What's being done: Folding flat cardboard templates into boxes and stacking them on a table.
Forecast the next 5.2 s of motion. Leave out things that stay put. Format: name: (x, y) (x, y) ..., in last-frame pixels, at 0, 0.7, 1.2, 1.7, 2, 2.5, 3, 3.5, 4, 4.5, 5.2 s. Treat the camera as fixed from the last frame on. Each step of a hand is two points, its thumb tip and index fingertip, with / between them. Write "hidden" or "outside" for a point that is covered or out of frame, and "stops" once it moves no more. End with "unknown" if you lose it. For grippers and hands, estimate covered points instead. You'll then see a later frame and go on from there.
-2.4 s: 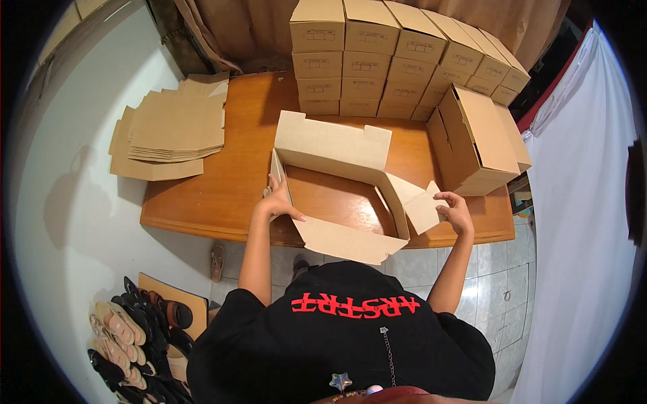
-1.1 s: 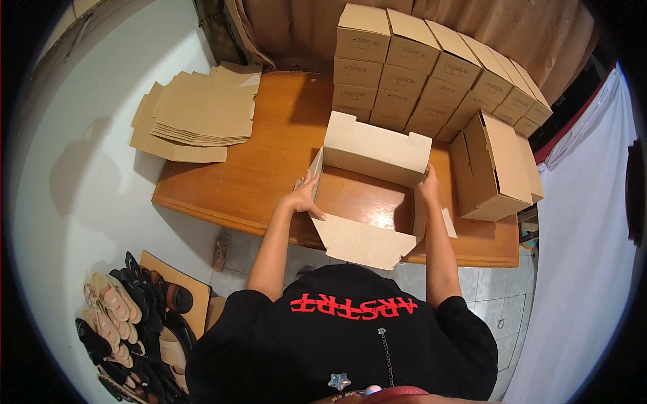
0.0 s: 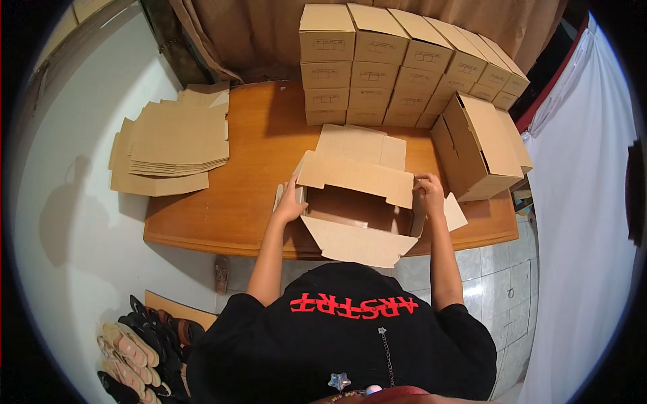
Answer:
left hand: (308, 207)/(295, 174) (297, 201)/(308, 175) (313, 206)/(318, 184) (345, 222)/(342, 197) unknown
right hand: (421, 188)/(417, 185) (445, 207)/(459, 196) (446, 227)/(453, 230) (408, 220)/(427, 199) (396, 217)/(402, 198) (395, 206)/(394, 193) (392, 211)/(389, 195) (391, 209)/(389, 196) (388, 197)/(401, 169) (380, 202)/(396, 168) (379, 198)/(400, 169)

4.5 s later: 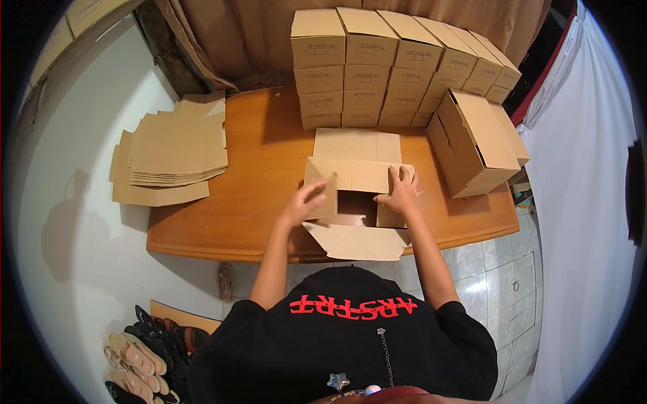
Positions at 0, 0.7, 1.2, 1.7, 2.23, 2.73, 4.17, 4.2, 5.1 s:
brown cardboard box: (357, 197) (358, 197) (359, 196) (361, 191) (360, 191) (357, 193) (359, 194) (360, 194) (360, 176)
left hand: (321, 196)/(324, 181) (346, 222)/(337, 202) (304, 258)/(312, 206) (330, 238)/(327, 199) (353, 183)/(356, 165) (349, 196)/(364, 169) (341, 186)/(338, 161) (333, 182)/(325, 159) (313, 191)/(308, 165)
right hand: (379, 202)/(393, 168) (378, 198)/(397, 169) (420, 214)/(420, 205) (414, 217)/(415, 204) (397, 211)/(405, 206) (396, 213)/(400, 199) (394, 217)/(405, 204) (399, 216)/(413, 205) (419, 218)/(418, 216)

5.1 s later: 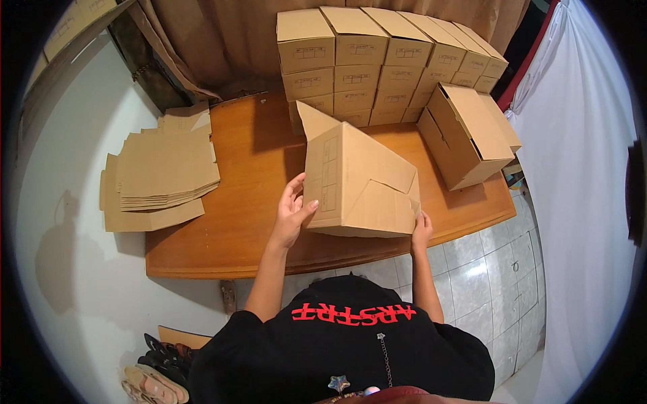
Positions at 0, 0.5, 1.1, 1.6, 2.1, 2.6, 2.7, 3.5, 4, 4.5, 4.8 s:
brown cardboard box: (359, 180) (354, 167) (377, 199) (364, 191) (363, 187) (365, 186) (364, 187) (367, 184) (370, 187) (377, 190) (372, 187)
left hand: (317, 203)/(307, 176) (353, 193)/(354, 171) (392, 247)/(398, 221) (364, 226)/(360, 219) (325, 206)/(303, 189) (329, 194)/(314, 173) (330, 196)/(315, 176) (336, 217)/(325, 202) (331, 205)/(308, 185) (373, 218)/(351, 213) (379, 227)/(367, 219)
right hand: (420, 215)/(418, 212) (406, 211)/(405, 205) (443, 210)/(443, 202) (434, 208)/(429, 199) (389, 234)/(411, 203) (386, 228)/(406, 203) (386, 229)/(406, 204) (395, 222)/(404, 203) (400, 237)/(413, 224) (425, 211)/(436, 201) (417, 216)/(430, 203)

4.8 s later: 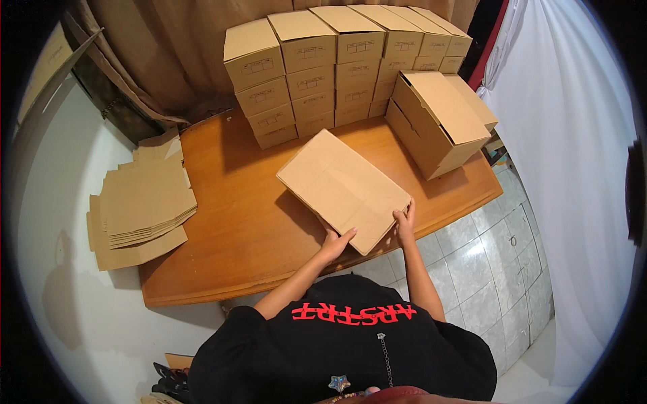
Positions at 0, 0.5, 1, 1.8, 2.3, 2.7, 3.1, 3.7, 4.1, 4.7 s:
brown cardboard box: (346, 189) (438, 115) (460, 102) (452, 92) stops
brown cardboard box template: (148, 200) (148, 200) (148, 200) (148, 200) (148, 200) (148, 200) (142, 196) (138, 197) (140, 196) (222, 219)
left hand: (356, 229)/(345, 222) (430, 200)/(401, 137) (459, 154)/(447, 109) (425, 162)/(411, 127) (293, 213)/(286, 202) (238, 231)/(230, 223) (208, 207)/(191, 201) (170, 201)/(170, 204) (135, 218)/(136, 213) (145, 210)/(153, 202)
right hand: (395, 212)/(408, 196) (486, 177)/(500, 162) (496, 124)/(508, 127) (464, 137)/(487, 133) (294, 210)/(292, 195) (239, 234)/(235, 222) (236, 219)/(235, 211) (244, 218)/(241, 210) (248, 209)/(247, 196) (321, 179)/(337, 158)

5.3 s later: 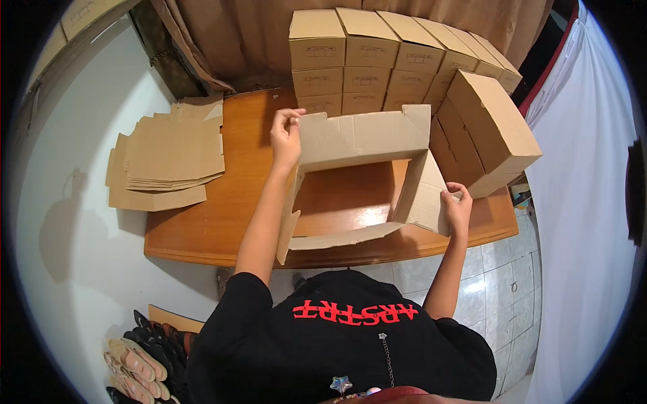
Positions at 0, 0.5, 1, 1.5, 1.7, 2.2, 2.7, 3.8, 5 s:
brown cardboard box template: (359, 177) (379, 193) (374, 196) (370, 192) (369, 192) (369, 191) (368, 193) (359, 195) (354, 205)
left hand: (294, 122)/(301, 121) (328, 195)/(320, 174) (280, 196)/(284, 191) (321, 214)/(297, 194) (324, 220)/(300, 190) (328, 246)/(328, 198) (306, 207)/(314, 188) (327, 222)/(317, 191) (330, 249)/(330, 205)
right hand: (444, 193)/(447, 188) (442, 198)/(445, 194) (443, 202)/(450, 194) (419, 209)/(432, 200) (422, 210)/(428, 198) (424, 201)/(437, 180) (424, 204)/(430, 179) (414, 215)/(413, 187) (401, 199)/(414, 183)

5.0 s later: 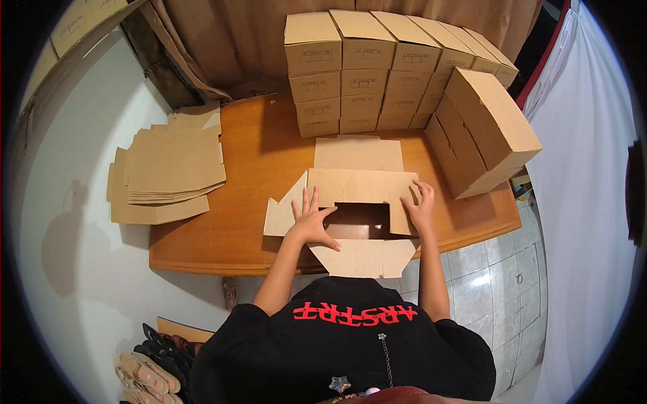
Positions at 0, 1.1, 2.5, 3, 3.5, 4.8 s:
brown cardboard box template: (359, 210) (358, 210) (361, 208) (361, 208) (361, 199) (367, 192)
left hand: (336, 254)/(334, 210) (293, 207)/(268, 196) (342, 265)/(347, 227) (315, 268)/(330, 237) (330, 212)/(323, 194) (319, 225)/(310, 206)
right hand: (404, 200)/(416, 183) (388, 208)/(411, 183) (387, 206)/(411, 183) (389, 205)/(412, 182) (404, 191)/(411, 181) (416, 190)/(435, 182)

